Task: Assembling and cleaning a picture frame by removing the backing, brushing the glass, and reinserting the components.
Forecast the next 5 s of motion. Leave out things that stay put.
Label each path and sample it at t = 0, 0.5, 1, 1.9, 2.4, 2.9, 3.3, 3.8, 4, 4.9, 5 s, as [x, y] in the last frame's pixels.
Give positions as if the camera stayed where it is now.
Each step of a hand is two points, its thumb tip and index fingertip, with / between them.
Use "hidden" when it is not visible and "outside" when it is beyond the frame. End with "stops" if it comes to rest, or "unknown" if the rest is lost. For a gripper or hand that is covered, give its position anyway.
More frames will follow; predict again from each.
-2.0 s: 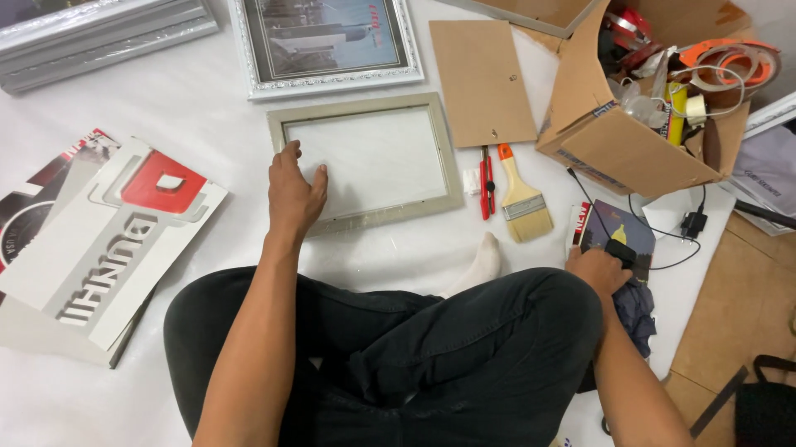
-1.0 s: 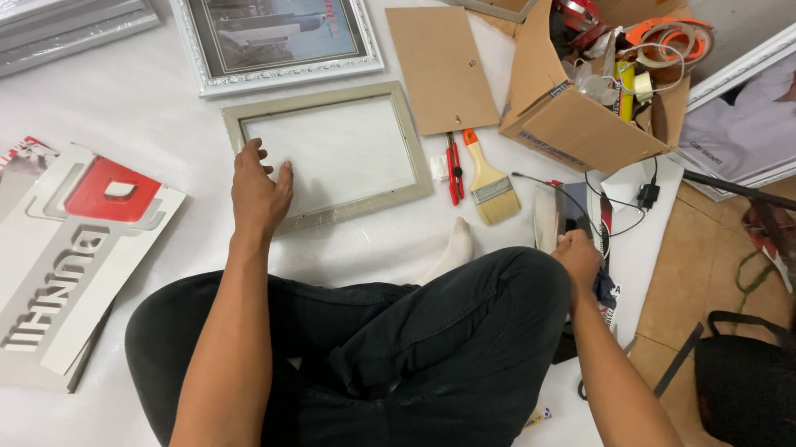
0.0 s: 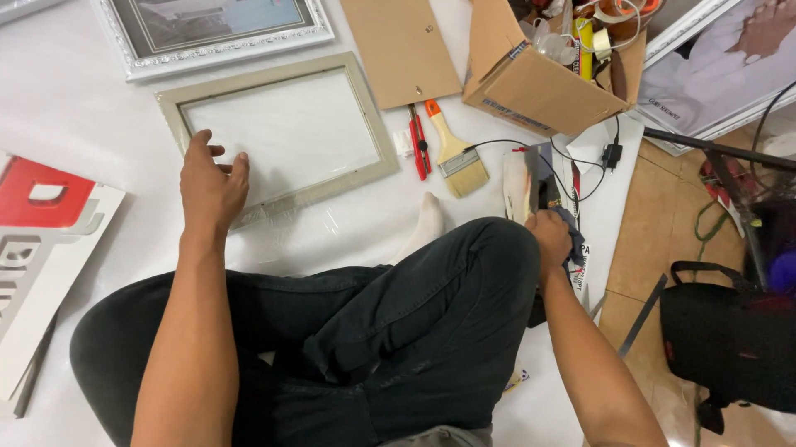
printed sheet with 'Define Your Style' text: hidden hidden hidden hidden hidden [540, 168] [538, 174] [543, 164] [474, 92] [251, 105] [259, 124]
night photo print of a domed building: [540, 176] [555, 168] [539, 168] [550, 167] [552, 167] [560, 170] [541, 177] [518, 186] [508, 189] stops
left hand: [241, 158]/[206, 137] [243, 161]/[209, 139] [249, 162]/[210, 139] [248, 161]/[213, 141] [249, 163]/[214, 141] [248, 162]/[213, 140] [245, 167]/[208, 146] [238, 171]/[202, 149] [233, 142]/[230, 140] [169, 139]/[163, 125] [174, 138]/[169, 123]
right hand: [527, 215]/[536, 223] [549, 212]/[551, 224] [519, 206]/[519, 201] [521, 201]/[526, 204] [526, 203]/[531, 203] [539, 199]/[542, 198] [534, 212]/[534, 208] [560, 158]/[564, 162] [493, 127]/[493, 126] [366, 89]/[354, 62] [362, 90]/[357, 76]

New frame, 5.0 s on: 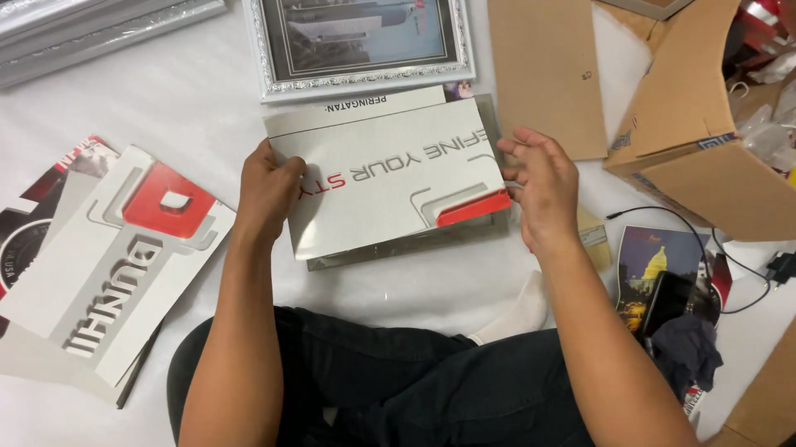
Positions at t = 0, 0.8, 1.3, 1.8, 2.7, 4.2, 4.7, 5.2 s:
grey-beige picture frame: [404, 243] [404, 243] [404, 243] [389, 197] [384, 215] [378, 199] stops
printed sheet with 'Define Your Style' text: [388, 171] [388, 196] [385, 195] [388, 197] [381, 222] [379, 212] stops
left hand: [300, 173]/[297, 150] [314, 175]/[295, 152] [307, 176]/[287, 153] [308, 183]/[281, 183] [310, 177]/[276, 188] [326, 225]/[271, 170] [331, 246]/[267, 153] [333, 246]/[289, 158]
right hand: [521, 157]/[516, 131] [477, 200]/[483, 185] [473, 197]/[482, 184] [475, 188]/[495, 181] [466, 208]/[490, 198] [445, 240]/[486, 194] stops

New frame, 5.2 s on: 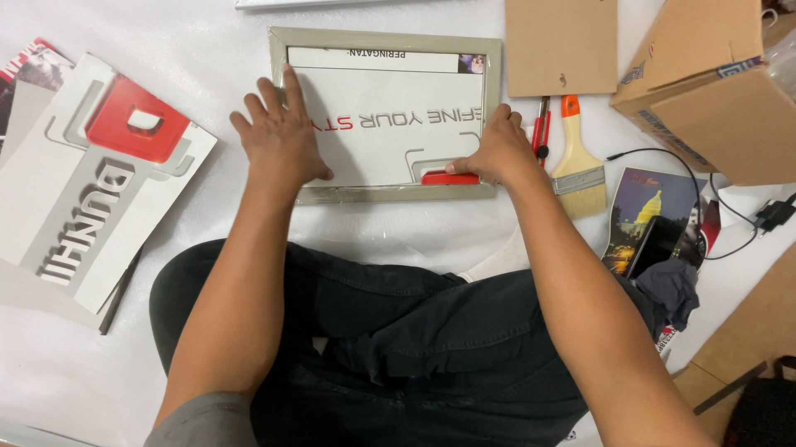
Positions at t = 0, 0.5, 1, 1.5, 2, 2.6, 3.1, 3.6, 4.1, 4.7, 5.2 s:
clear plastic film: [383, 227] [377, 228] [390, 204] [402, 162] [408, 155] [398, 149] [394, 139] [391, 140] [393, 139] [394, 135] [389, 134]
left hand: [335, 177]/[288, 75] [414, 243]/[417, 243] [409, 214]/[416, 206] [405, 152]/[407, 152] [410, 129]/[406, 112] [333, 116]/[330, 115] [327, 77]/[317, 89] [319, 99]/[312, 106] [354, 99]/[324, 93] [302, 62]/[314, 86] [296, 58]/[267, 38]
right hand: [447, 171]/[498, 123] [454, 173]/[498, 126] [456, 170]/[499, 127] [463, 139]/[500, 116] [458, 153]/[459, 137] [469, 122]/[463, 126] [487, 95]/[484, 99] [484, 99]/[484, 99] [494, 98]/[485, 99] [494, 87]/[487, 103] [488, 101]/[497, 68]

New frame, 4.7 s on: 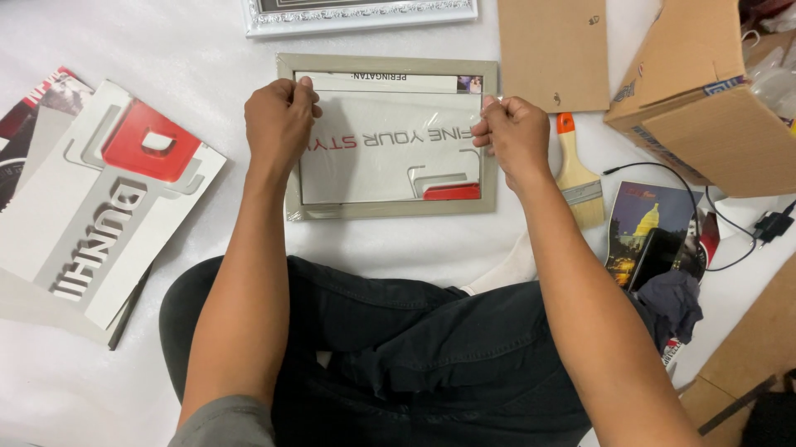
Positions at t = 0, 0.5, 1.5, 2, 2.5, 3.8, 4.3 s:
brown backing board: [553, 55] [553, 55] [553, 55] [553, 55] [553, 55] [624, 33] [611, 42]
left hand: [304, 81]/[315, 103] [297, 77]/[270, 59] [397, 181]/[386, 122] [332, 178]/[312, 145] [337, 122]/[304, 119] [407, 214]/[428, 167] [399, 186]/[376, 133]
right hand: [488, 102]/[481, 118] [482, 116]/[491, 84] [454, 190]/[441, 192] [454, 186]/[452, 191] [515, 105]/[520, 108] [596, 79]/[586, 83] [587, 93]/[578, 100]

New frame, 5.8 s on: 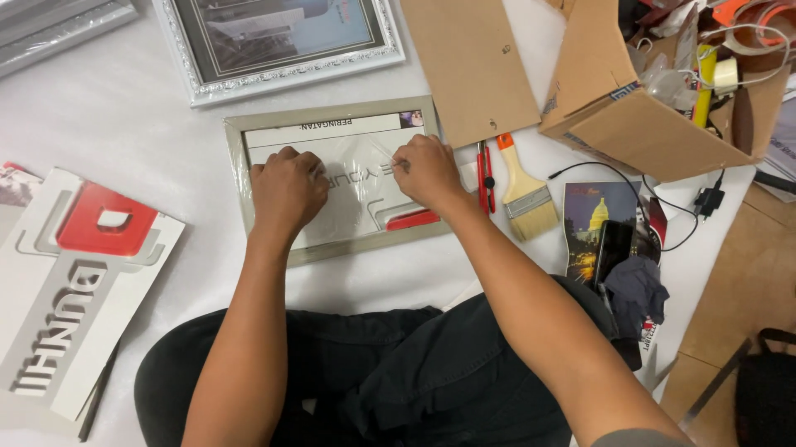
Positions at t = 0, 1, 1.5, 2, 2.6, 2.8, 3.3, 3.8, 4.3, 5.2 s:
printed sheet with 'Define Your Style' text: [345, 178] [347, 180] [352, 185] [361, 152] [326, 63] [321, 43] [310, 43] stops
clear plastic film: [358, 192] [377, 266] [377, 266] [377, 266] [377, 266] [377, 266] [377, 266] [377, 266] [349, 365] [423, 401]
left hand: [315, 175]/[318, 170] [310, 228]/[258, 158] [312, 230]/[262, 161] [318, 177]/[250, 136] [252, 124]/[254, 125] [239, 113]/[226, 112] [228, 119]/[207, 117] [244, 139]/[211, 125] [394, 235]/[393, 206] [410, 274]/[410, 265]
right hand: [396, 171]/[398, 168] [400, 222]/[410, 134] [388, 165]/[416, 122] [448, 142]/[446, 122] [437, 117]/[436, 110] [435, 114]/[429, 102] [488, 162]/[485, 151] [452, 200]/[439, 187] [469, 192]/[455, 191] [492, 186]/[488, 165]

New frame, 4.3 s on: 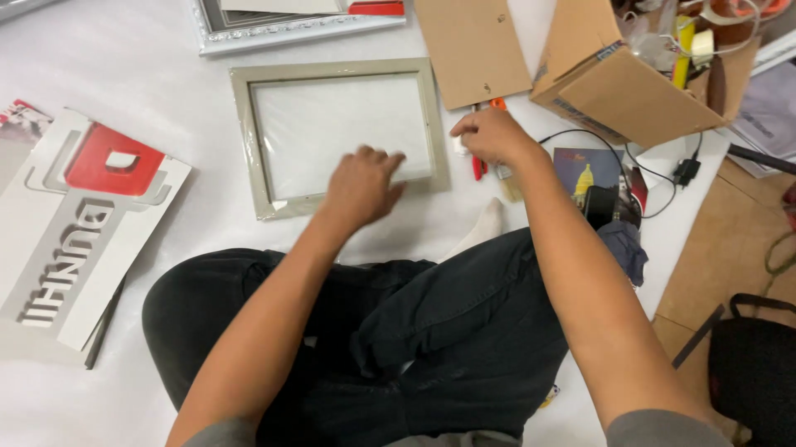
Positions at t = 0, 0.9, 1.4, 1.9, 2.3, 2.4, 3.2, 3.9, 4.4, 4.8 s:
grey-beige picture frame: [340, 137] [340, 137] [340, 137] [340, 137] [340, 137] [340, 137] [352, 121] [347, 128] [343, 135] [349, 140]
paintbrush with orange-tipped handle: [507, 174] [507, 174] [507, 174] [507, 174] [521, 151] [525, 148] [272, 137] [376, 124] [398, 62] [297, 136]
clear plastic film: [367, 226] [429, 269] [442, 269] [494, 270] [494, 270] [494, 270] hidden hidden hidden hidden
left hand: [396, 184]/[396, 156] [410, 227]/[410, 219] [409, 222]/[409, 218] [415, 242]/[408, 237] [410, 198]/[403, 184] [395, 176]/[388, 161] [258, 124]/[233, 115] [260, 127]/[223, 106] [258, 126]/[226, 113] [240, 130]/[230, 120]
right hand: [468, 145]/[454, 146] [489, 144]/[486, 127] [491, 144]/[483, 125] [508, 122]/[504, 121] [520, 136]/[529, 128] [525, 135]/[530, 130] [280, 146]/[272, 130] [390, 113]/[383, 96] [400, 68]/[396, 59] [299, 124]/[297, 116]

